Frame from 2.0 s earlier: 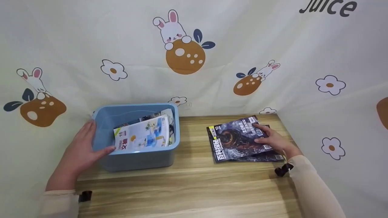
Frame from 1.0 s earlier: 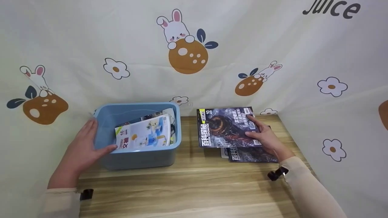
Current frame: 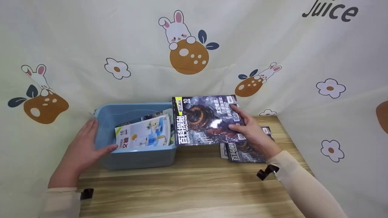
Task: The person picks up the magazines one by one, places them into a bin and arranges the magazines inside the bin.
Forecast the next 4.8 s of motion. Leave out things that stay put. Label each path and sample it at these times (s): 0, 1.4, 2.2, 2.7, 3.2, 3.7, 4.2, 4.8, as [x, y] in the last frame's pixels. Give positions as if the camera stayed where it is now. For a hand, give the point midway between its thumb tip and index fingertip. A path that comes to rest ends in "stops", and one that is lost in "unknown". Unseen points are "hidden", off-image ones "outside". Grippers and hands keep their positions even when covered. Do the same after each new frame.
dark sci-fi cover magazine: [208, 120] [165, 118] [151, 119] [142, 122] [138, 124] [138, 126] [140, 129] [145, 129]
right hand: [228, 117] [185, 114] [169, 114] [158, 116] [154, 119] [151, 122] [152, 122] [166, 122]

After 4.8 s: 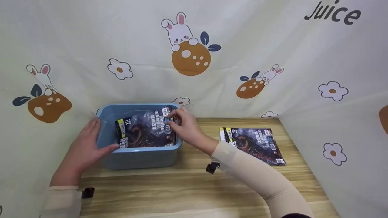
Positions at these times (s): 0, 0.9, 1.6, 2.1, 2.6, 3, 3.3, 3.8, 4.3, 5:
dark sci-fi cover magazine: [255, 145] [255, 145] [253, 145] [252, 145] [253, 145] [252, 144] [252, 140] [248, 134] [239, 126] [221, 119]
right hand: [167, 123] [256, 139] [269, 151] [269, 148] [267, 144] [266, 143] [267, 140] [265, 133] [257, 124] [241, 117]

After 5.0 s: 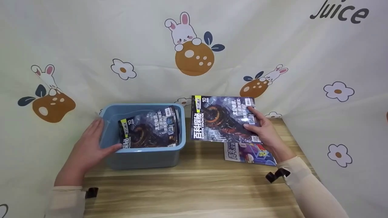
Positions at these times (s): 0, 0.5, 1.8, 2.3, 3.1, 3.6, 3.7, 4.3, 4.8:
dark sci-fi cover magazine: [224, 119] [215, 117] [174, 118] [162, 119] [149, 122] [144, 124] stops
right hand: [244, 117] [235, 115] [193, 113] [180, 114] [167, 116] [163, 116] [161, 117] [159, 118] [158, 120]

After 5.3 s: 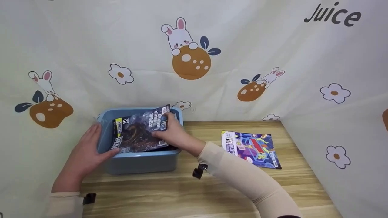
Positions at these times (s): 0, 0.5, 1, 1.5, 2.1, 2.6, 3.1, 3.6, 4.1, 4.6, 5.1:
colorful purple and white magazine: [251, 148] [251, 148] [251, 148] [251, 148] [248, 148] [248, 148] [247, 148] [246, 146] [243, 147] [237, 138] [233, 130]
right hand: [157, 125] [179, 125] [225, 137] [264, 150] [267, 154] [266, 154] [262, 150] [263, 148] [260, 148] [256, 141] [254, 134]

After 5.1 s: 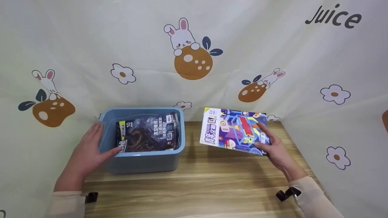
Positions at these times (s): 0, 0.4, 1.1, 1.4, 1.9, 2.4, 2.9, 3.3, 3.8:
colorful purple and white magazine: [235, 130] [230, 123] [204, 118] [192, 119] [178, 121] [163, 123] [153, 125] [145, 127] [140, 129]
right hand: [255, 134] [251, 129] [225, 121] [212, 121] [197, 122] [182, 122] [171, 122] [161, 125] [155, 126]

